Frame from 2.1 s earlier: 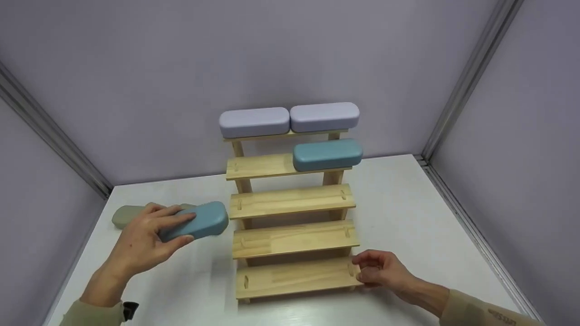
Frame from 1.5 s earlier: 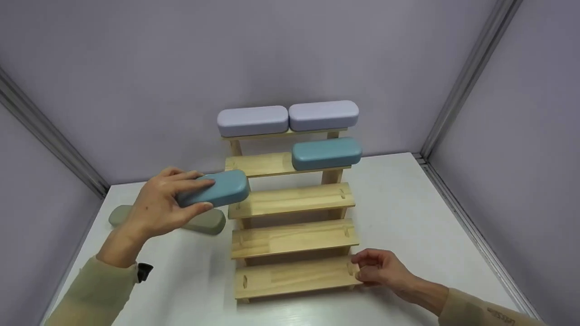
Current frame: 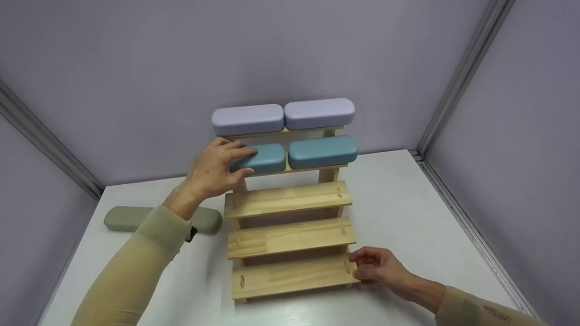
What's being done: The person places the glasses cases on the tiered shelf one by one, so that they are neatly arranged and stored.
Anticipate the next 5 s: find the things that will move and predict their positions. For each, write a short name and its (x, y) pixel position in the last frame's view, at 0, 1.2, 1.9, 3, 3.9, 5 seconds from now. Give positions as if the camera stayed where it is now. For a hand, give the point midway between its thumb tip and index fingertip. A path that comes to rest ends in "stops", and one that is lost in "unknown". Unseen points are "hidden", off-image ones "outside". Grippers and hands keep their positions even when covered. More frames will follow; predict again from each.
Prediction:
left hand: (257, 161) (261, 161) (243, 161) (190, 197) (202, 214) (195, 224)

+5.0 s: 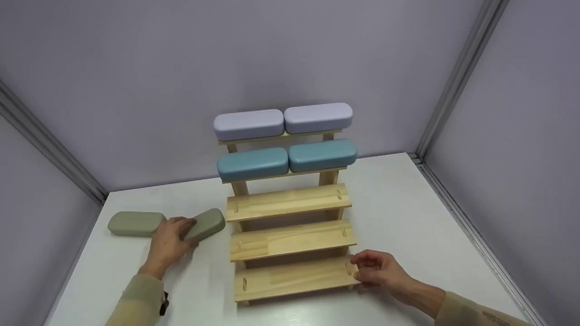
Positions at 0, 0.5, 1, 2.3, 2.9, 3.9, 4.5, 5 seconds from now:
olive green glasses case: (198, 228) (199, 230) (199, 232) (179, 226) (186, 222) (240, 204) (280, 198) (304, 195)
left hand: (197, 228) (199, 230) (199, 231) (179, 226) (188, 223) (238, 205) (277, 201) (301, 196)

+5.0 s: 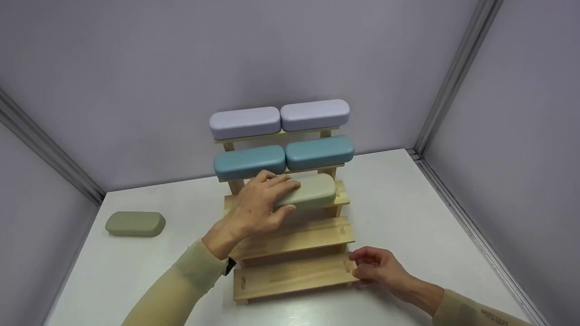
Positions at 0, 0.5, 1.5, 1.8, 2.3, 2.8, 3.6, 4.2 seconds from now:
olive green glasses case: (301, 193) (320, 192) stops
left hand: (298, 194) (318, 193) (323, 192) (323, 193) (323, 193) (322, 195) (281, 205) (235, 208)

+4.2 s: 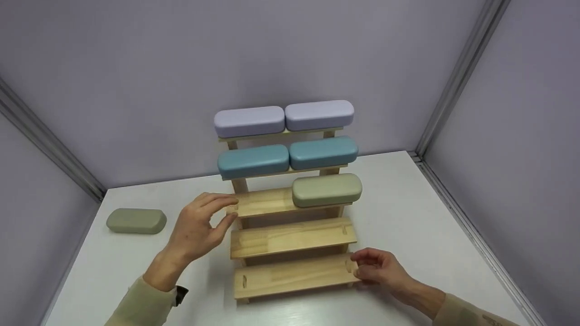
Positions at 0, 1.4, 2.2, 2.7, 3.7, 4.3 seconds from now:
olive green glasses case: (136, 221) (136, 221) (137, 219) (136, 220) (146, 227) (148, 229)
left hand: (238, 206) (159, 221) (160, 217) (163, 214) (154, 224) (152, 226)

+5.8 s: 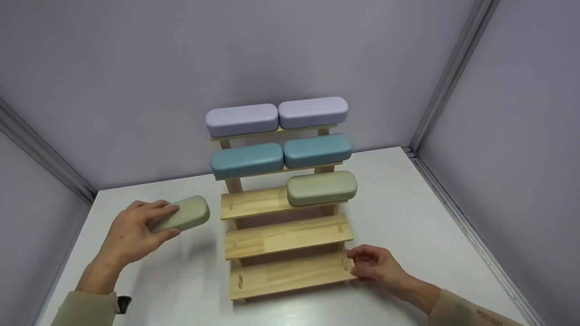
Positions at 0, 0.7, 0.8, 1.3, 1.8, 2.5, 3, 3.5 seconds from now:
olive green glasses case: (176, 217) (214, 207) (222, 204) (246, 200) (250, 200) stops
left hand: (181, 217) (218, 208) (226, 206) (252, 201) (258, 200) stops

